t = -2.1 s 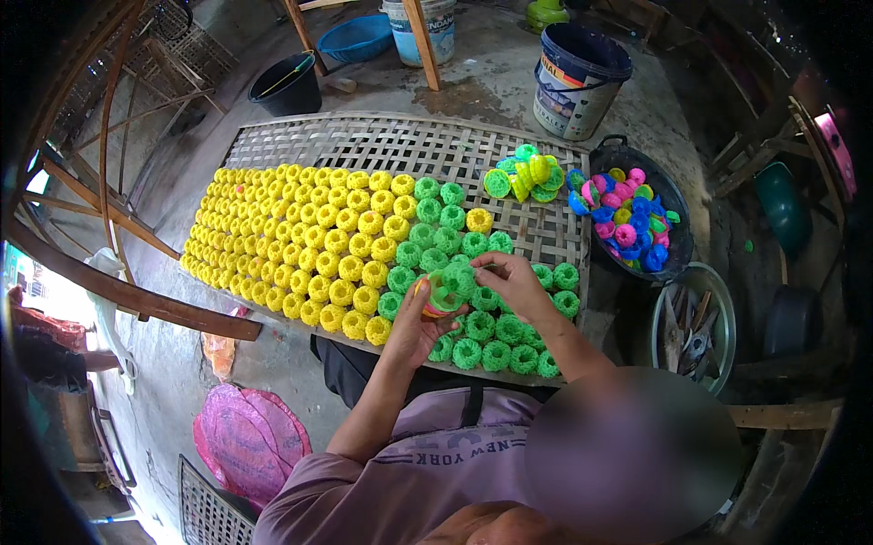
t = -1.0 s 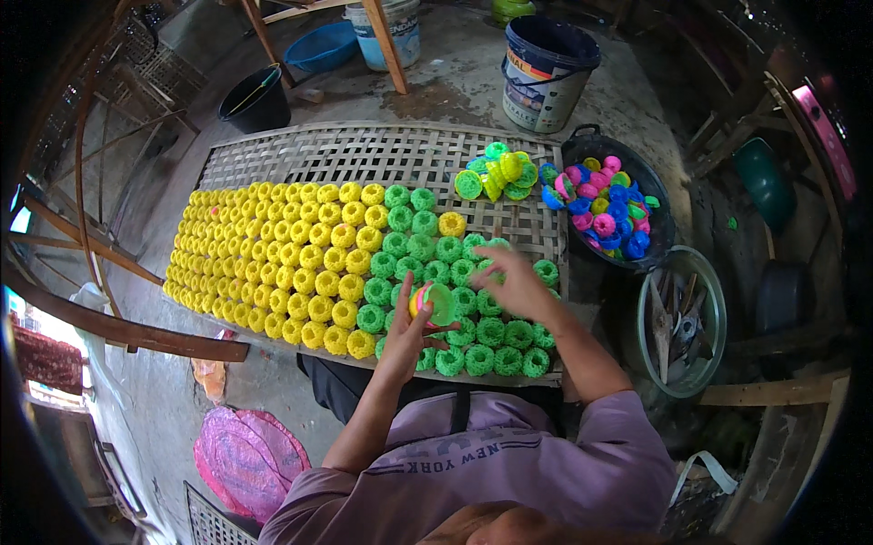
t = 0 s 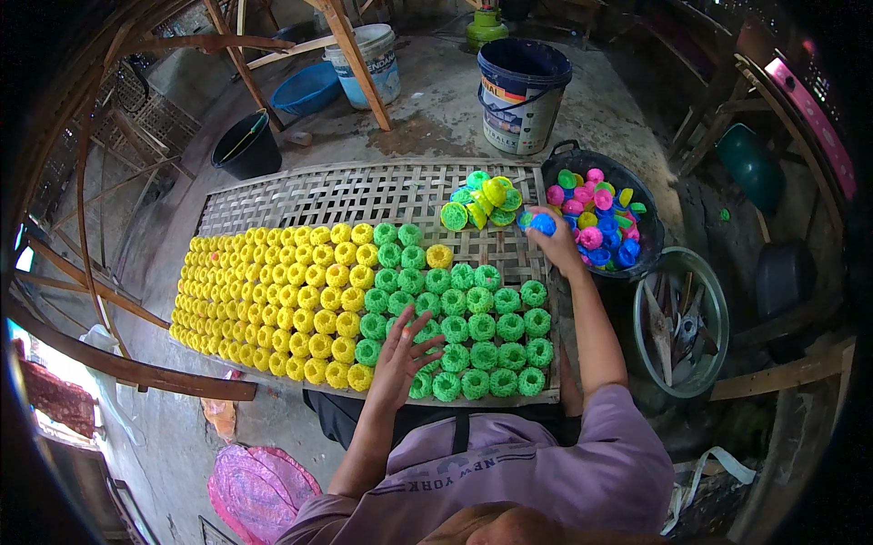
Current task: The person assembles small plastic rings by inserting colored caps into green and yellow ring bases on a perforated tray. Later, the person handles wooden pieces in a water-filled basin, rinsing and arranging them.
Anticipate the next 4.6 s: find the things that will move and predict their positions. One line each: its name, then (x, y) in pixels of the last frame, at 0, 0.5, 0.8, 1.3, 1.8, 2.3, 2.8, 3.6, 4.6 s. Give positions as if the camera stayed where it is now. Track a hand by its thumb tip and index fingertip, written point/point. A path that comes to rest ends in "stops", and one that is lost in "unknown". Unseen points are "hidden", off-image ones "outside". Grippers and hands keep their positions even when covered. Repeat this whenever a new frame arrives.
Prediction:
pink plastic mold: hidden (432, 325) (436, 326) (442, 337) (426, 329) (440, 342) (455, 355) (459, 351) hidden
blue plastic mold: (543, 225) (433, 357) (436, 357) (426, 356) (395, 341) (431, 360) (429, 350) (445, 362) hidden
blue plastic mold: (527, 221) (527, 221) (527, 221) (527, 221) (527, 221) (527, 221) (527, 221) (527, 221) (510, 244)
green textured ring: hidden (436, 322) (442, 314) (485, 290) (512, 272) stops
green textured ring: hidden (436, 352) hidden hidden hidden (434, 353) (451, 322) (533, 265) hidden
left hand: (406, 329)/(412, 307) (415, 327)/(438, 319) (424, 327)/(440, 314) (437, 341)/(442, 328) (416, 337)/(409, 323) (420, 328)/(442, 320) (415, 328)/(439, 320) (458, 370)/(459, 334) (437, 353)/(418, 316)
right hand: (529, 233)/(531, 214) (451, 329)/(441, 308) (450, 319)/(444, 308) (492, 291)/(490, 272) (515, 270)/(520, 260) (444, 359)/(432, 343) (471, 313)/(456, 308) (534, 263)/(543, 257) (509, 249)/(520, 221)

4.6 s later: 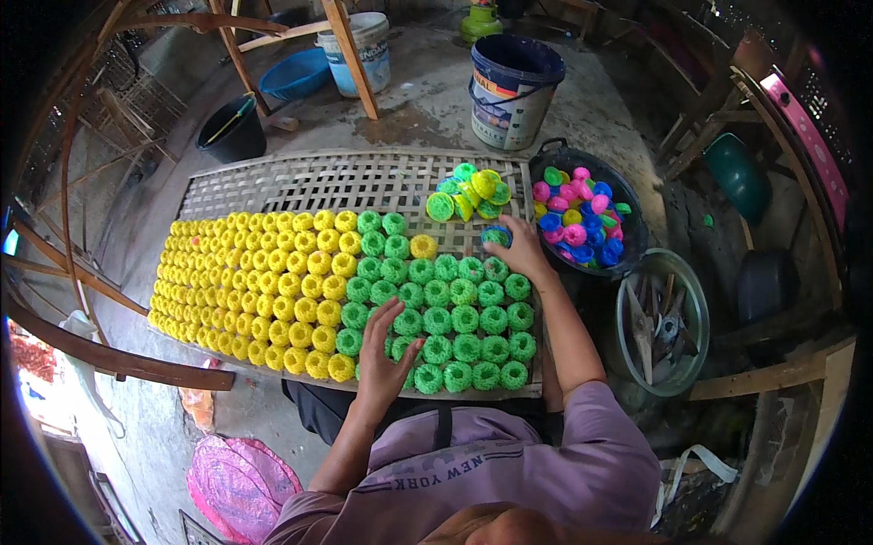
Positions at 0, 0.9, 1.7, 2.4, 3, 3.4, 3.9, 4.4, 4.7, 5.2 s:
blue plastic mold: (495, 237) (398, 321) (383, 327) (381, 319) (381, 318) (403, 309) (405, 313) (411, 314) (406, 316) (402, 317)
yellow plastic mold: hidden hidden hidden hidden (494, 207) (481, 224) (409, 294) (419, 301) (415, 304) (409, 302)
green textured ring: (495, 236) (406, 321) (455, 239) (447, 245) stops
green textured ring: hidden hidden hidden hidden hidden (481, 222) (405, 289) (428, 279) (482, 234) (474, 245)
left hand: (420, 344)/(402, 307) (391, 320)/(399, 305) (375, 326)/(380, 309) (373, 319)/(377, 302) (372, 315)/(379, 300) (384, 301)/(404, 290) (393, 291)/(415, 284) (403, 292)/(419, 284) (399, 298)/(415, 290) (393, 297)/(407, 289)
right hand: (494, 243)/(505, 215) (417, 318)/(410, 307) (459, 236)/(468, 223) (465, 190)/(473, 174) (492, 205)/(496, 187) (484, 228)/(485, 211) (424, 312)/(415, 298) (444, 281)/(436, 262) (482, 231)/(492, 214) (481, 234)/(487, 223)

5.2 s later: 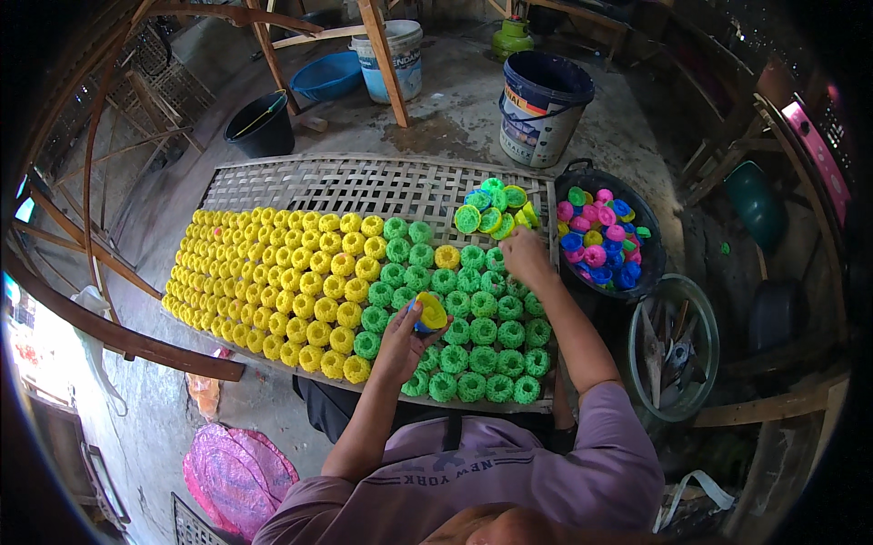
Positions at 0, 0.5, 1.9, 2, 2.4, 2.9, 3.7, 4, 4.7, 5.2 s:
blue plastic mold: (423, 324) (417, 320) (400, 310) (396, 310) (399, 313) (389, 313) stops
yellow plastic mold: (431, 311) (425, 306) (408, 306) (402, 306) (407, 310) (397, 310) (396, 312) stops
yellow plastic mold: (528, 215) (526, 211) (418, 303) (413, 303) (418, 307) (407, 307) (406, 309) (408, 309) (407, 309) (410, 315)
yellow plastic mold: hidden hidden (434, 315) (432, 317) (440, 317) (430, 316) (427, 321) (430, 321) (428, 317) (540, 255)
green textured ring: hidden hidden hidden (441, 311) (462, 297) (520, 256) (519, 262) stops
left hand: (416, 304)/(430, 297) (407, 300)/(424, 297) (421, 310)/(406, 289) (416, 310)/(402, 290) (428, 313)/(404, 293) (420, 314)/(393, 293) (416, 316)/(392, 297) (419, 316)/(395, 297) (410, 312)/(395, 297) (396, 310)/(403, 297)
right hand: (505, 248)/(511, 239) (522, 220)/(531, 214) (448, 326)/(442, 314) (456, 312)/(447, 299) (475, 292)/(471, 275) (521, 251)/(526, 244) (524, 259)/(511, 253) (515, 259)/(504, 254) (484, 270)/(483, 246) (518, 285)/(520, 251)

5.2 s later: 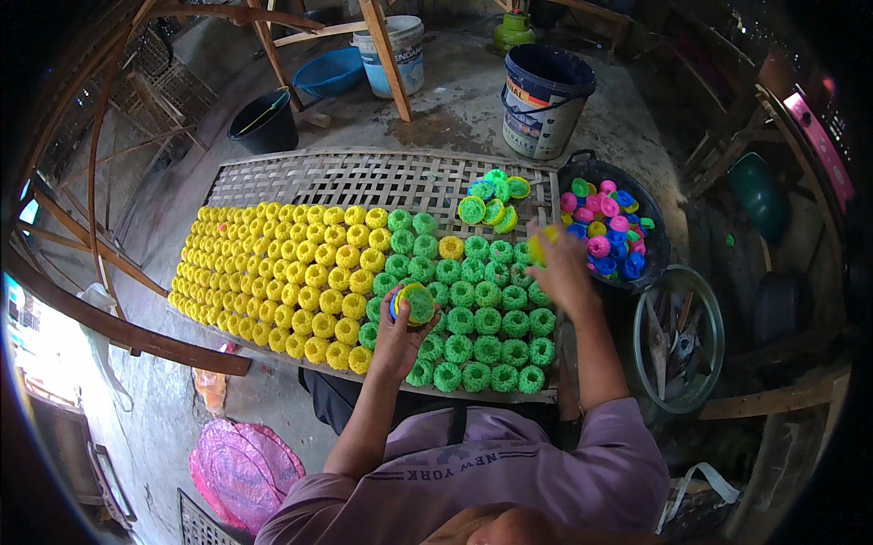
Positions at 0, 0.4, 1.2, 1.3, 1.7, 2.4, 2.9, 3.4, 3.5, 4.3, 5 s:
blue plastic mold: (396, 308) (414, 309) hidden hidden hidden (432, 324) (418, 318) (492, 271) hidden hidden hidden
yellow plastic mold: (404, 307) (422, 310) hidden hidden hidden (447, 326) (431, 320) (502, 271) (560, 225) hidden hidden
yellow plastic mold: (415, 305) (432, 309) (436, 322) (434, 324) (433, 325) (456, 326) (441, 320) (510, 270) (566, 224) hidden hidden
yellow plastic mold: hidden hidden hidden hidden hidden hidden hidden hidden hidden (471, 195) (401, 296)
green textured ring: (417, 302) (438, 303) (441, 319) (440, 324) (437, 325) (509, 251) (541, 244) stops
green textured ring: hidden hidden hidden hidden hidden hidden hidden hidden hidden (479, 194) (410, 293)
left hand: (400, 300)/(407, 288) (422, 305)/(423, 292) (418, 303)/(439, 303) (413, 302)/(437, 306) (418, 301)/(441, 306) (444, 313)/(445, 308) (422, 307)/(430, 301) (415, 307)/(432, 293) (401, 306)/(415, 288) (379, 303)/(393, 286) (410, 311)/(395, 281)
right hand: (522, 274)/(523, 240) (446, 326)/(438, 309) (446, 326)/(441, 316) (448, 324)/(438, 313) (456, 328)/(440, 323) (517, 256)/(520, 234) (545, 244)/(551, 237) (505, 293)/(504, 244) (545, 248)/(554, 201) (472, 217)/(473, 190) (424, 293)/(421, 284)

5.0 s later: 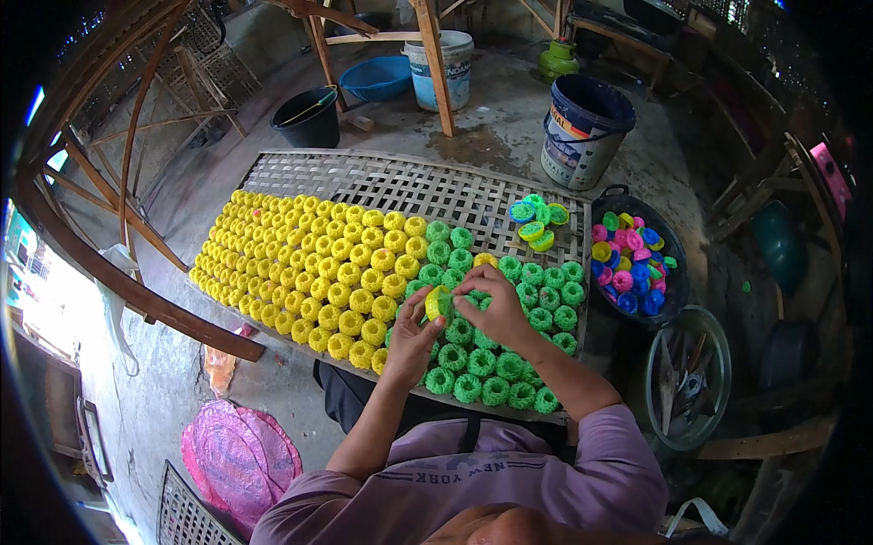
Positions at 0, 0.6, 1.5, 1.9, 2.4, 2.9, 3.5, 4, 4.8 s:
yellow plastic mold: (435, 304) (430, 306) (407, 309) (410, 312) (410, 314) (416, 315) (407, 316) (407, 314) (422, 331)
yellow plastic mold: hidden hidden hidden hidden hidden hidden (535, 229) (538, 225) (445, 317)
yellow plastic mold: (542, 241) (542, 241) (542, 241) (542, 241) (542, 241) (542, 241) (542, 241) (540, 238) (443, 346)
green textured ring: (445, 302) (448, 296) (486, 239) stops
left hand: (443, 320)/(430, 289) (425, 311)/(423, 292) (417, 314)/(399, 298) (418, 316)/(403, 302) (406, 310)/(403, 300) (409, 312)/(408, 302) (402, 314)/(399, 303) (389, 310)/(401, 299) (429, 320)/(436, 309)
right hand: (459, 304)/(457, 294) (462, 299)/(456, 288) (487, 231)/(497, 224) (485, 244)/(495, 239) (544, 223)/(546, 218) (489, 241)/(480, 233) (482, 240)/(489, 232) (528, 232)/(535, 215) (450, 329)/(443, 313)

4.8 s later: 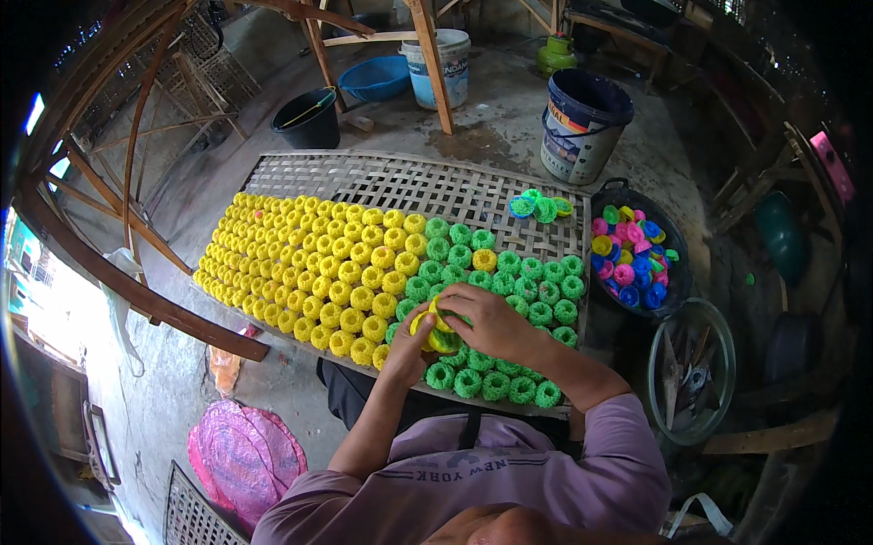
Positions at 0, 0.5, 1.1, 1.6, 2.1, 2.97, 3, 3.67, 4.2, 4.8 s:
yellow plastic mold: (421, 327) (412, 321) (402, 321) (416, 325) (415, 323) (434, 340) (433, 339) (427, 331) (407, 322) (410, 314)
yellow plastic mold: (443, 312) (437, 305) (423, 301) (440, 309) hidden hidden hidden hidden hidden hidden
yellow plastic mold: (441, 341) (435, 331) (424, 326) (435, 333) (435, 326) (442, 335) (442, 334) (436, 325) (425, 323) (426, 313)
green textured ring: hidden (457, 292) (505, 239) stops
green textured ring: (445, 339) (439, 331) (428, 325) (440, 335) (438, 327) (444, 333) (446, 333) (452, 314) (523, 240) (523, 247)
left hand: (428, 315)/(435, 305) (426, 311)/(427, 299) (404, 305)/(415, 300) (425, 312)/(428, 305) (414, 308)/(430, 301) (420, 312)/(445, 316) (417, 311)/(444, 314) (410, 307)/(433, 307) (418, 310)/(415, 305) (408, 304)/(409, 292)
right hand: (448, 324)/(441, 308) (473, 284)/(458, 282) (508, 234)/(516, 225) (447, 330)/(437, 290) (563, 256)/(568, 227) (459, 336)/(455, 330) (460, 332)/(454, 328) (466, 309)/(458, 305) (517, 248)/(525, 236) (505, 255)/(512, 244)

